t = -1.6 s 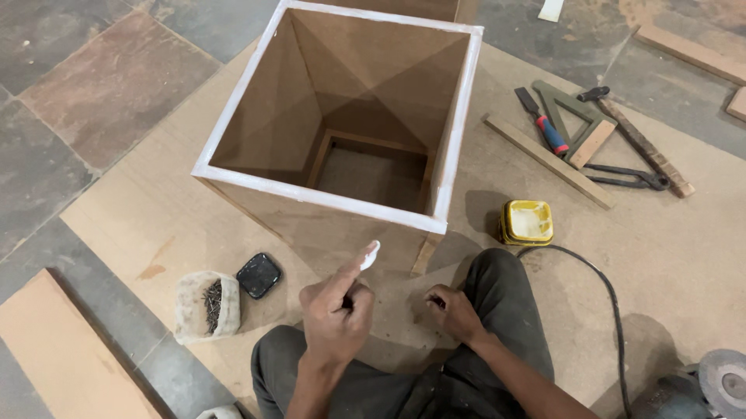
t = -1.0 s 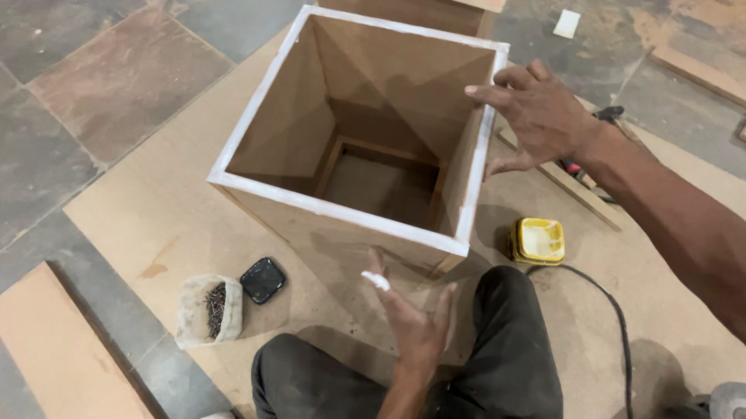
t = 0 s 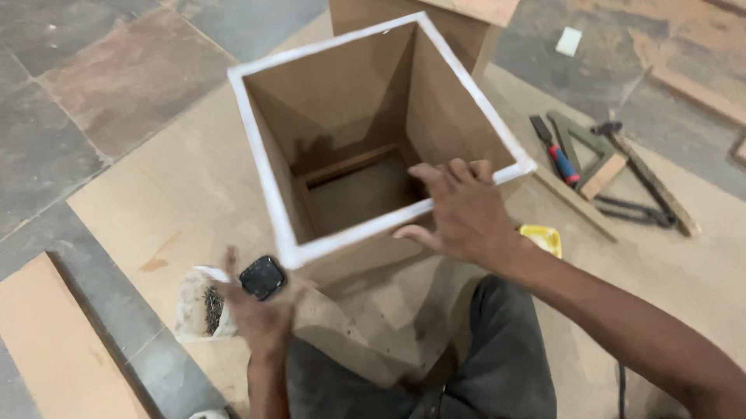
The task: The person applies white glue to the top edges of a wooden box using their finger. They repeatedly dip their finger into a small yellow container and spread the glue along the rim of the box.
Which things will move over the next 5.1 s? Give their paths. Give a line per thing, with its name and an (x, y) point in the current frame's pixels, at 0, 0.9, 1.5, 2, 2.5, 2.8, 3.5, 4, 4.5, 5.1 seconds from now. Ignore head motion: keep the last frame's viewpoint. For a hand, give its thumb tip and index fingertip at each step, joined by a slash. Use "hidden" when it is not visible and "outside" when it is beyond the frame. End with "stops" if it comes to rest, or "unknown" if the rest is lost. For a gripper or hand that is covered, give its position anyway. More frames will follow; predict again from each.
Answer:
left hand: (309, 282)/(212, 259) (339, 286)/(324, 233) (312, 264)/(313, 216) (333, 287)/(297, 227) (316, 276)/(291, 221) (379, 273)/(357, 210) (439, 271)/(431, 199) (460, 291)/(444, 218) (497, 299)/(497, 231) (317, 292)/(282, 247)
right hand: (400, 239)/(418, 168) (434, 317)/(432, 306) (444, 317)/(434, 308) (439, 319)/(433, 311) (437, 322)/(434, 313) (436, 321)/(433, 312) (440, 321)/(434, 309) (431, 324)/(433, 314) (433, 318)/(430, 301) (432, 324)/(428, 315)

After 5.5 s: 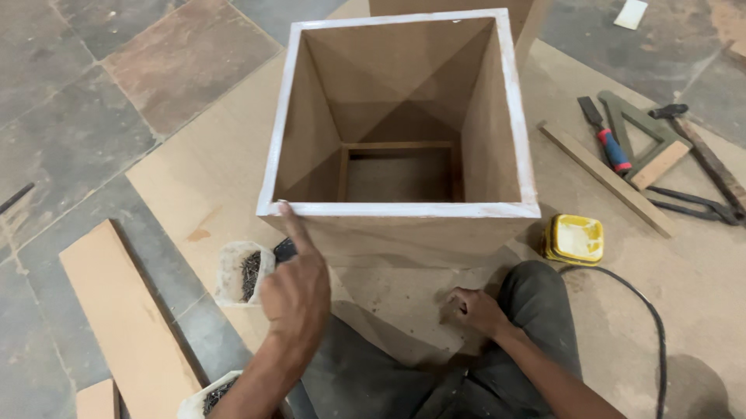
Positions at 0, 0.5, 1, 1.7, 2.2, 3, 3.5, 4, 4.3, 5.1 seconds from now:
open wooden box with white glued rim: (399, 137) (399, 137) (399, 137) (399, 137) (399, 137) (399, 137) (399, 137) (395, 148) (390, 142) (367, 173)
left hand: (304, 263)/(278, 207) (379, 260)/(352, 202) (378, 274)/(348, 221) (351, 243)/(309, 195) (459, 289)/(464, 257) (274, 260)/(249, 241) (302, 251)/(239, 226) (415, 292)/(342, 267) (427, 274)/(361, 256) (417, 308)/(364, 265)
right hand: (457, 309)/(451, 299) (458, 310)/(453, 306) (465, 313)/(460, 311) (459, 311)/(456, 311) (456, 308)/(454, 299) (465, 296)/(456, 273) (484, 278)/(501, 239) (532, 39)/(492, 43) (546, 41)/(500, 44) (464, 323)/(454, 313)

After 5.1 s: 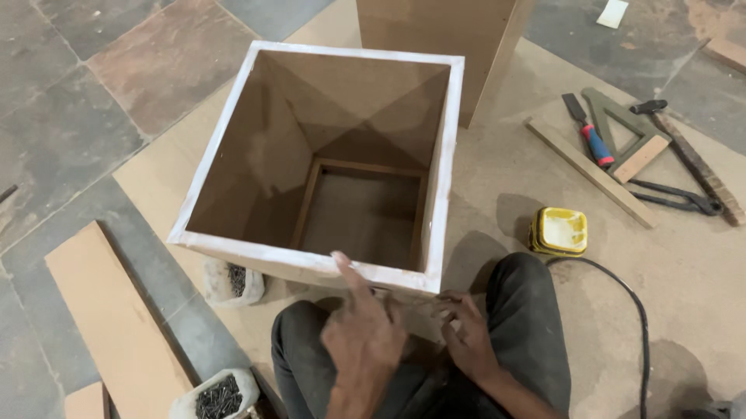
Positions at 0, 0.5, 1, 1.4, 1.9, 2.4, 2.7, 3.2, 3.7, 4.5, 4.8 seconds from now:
open wooden box with white glued rim: (336, 172) (336, 172) (336, 172) (336, 172) (322, 177) (359, 144) (349, 149) stops
black plastic lid: (268, 258) (268, 258) (268, 258) (268, 258) (268, 258) (268, 258) (268, 258) (247, 266) (279, 403) outside (425, 408)
left hand: (392, 307)/(339, 267) (391, 348)/(400, 285) (311, 276)/(338, 227) (335, 353)/(303, 265) (320, 310)/(272, 268) (249, 299)/(195, 288) (256, 269)/(229, 236) (296, 288)/(263, 241) (368, 406)/(315, 343) (367, 367)/(366, 344) (263, 380)/(239, 359)
right hand: (445, 319)/(435, 309) (441, 300)/(435, 289) (438, 304)/(434, 294) (425, 318)/(418, 312) (383, 308)/(379, 295) (451, 256)/(445, 250) (467, 266)/(462, 252) (431, 300)/(428, 292) (373, 338)/(336, 339) (439, 358)/(394, 358) (495, 351)/(423, 335)

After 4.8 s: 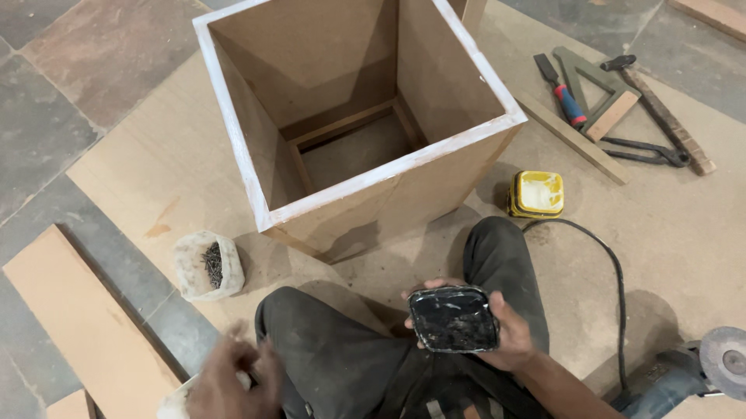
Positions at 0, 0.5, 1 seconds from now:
black plastic lid: (453, 319) (544, 194) (525, 182)
left hand: (266, 349)/(240, 328) (272, 347)/(235, 324) (287, 342)/(253, 314)
right hand: (499, 287)/(428, 283) (518, 206)/(544, 168) (527, 212)/(512, 162)

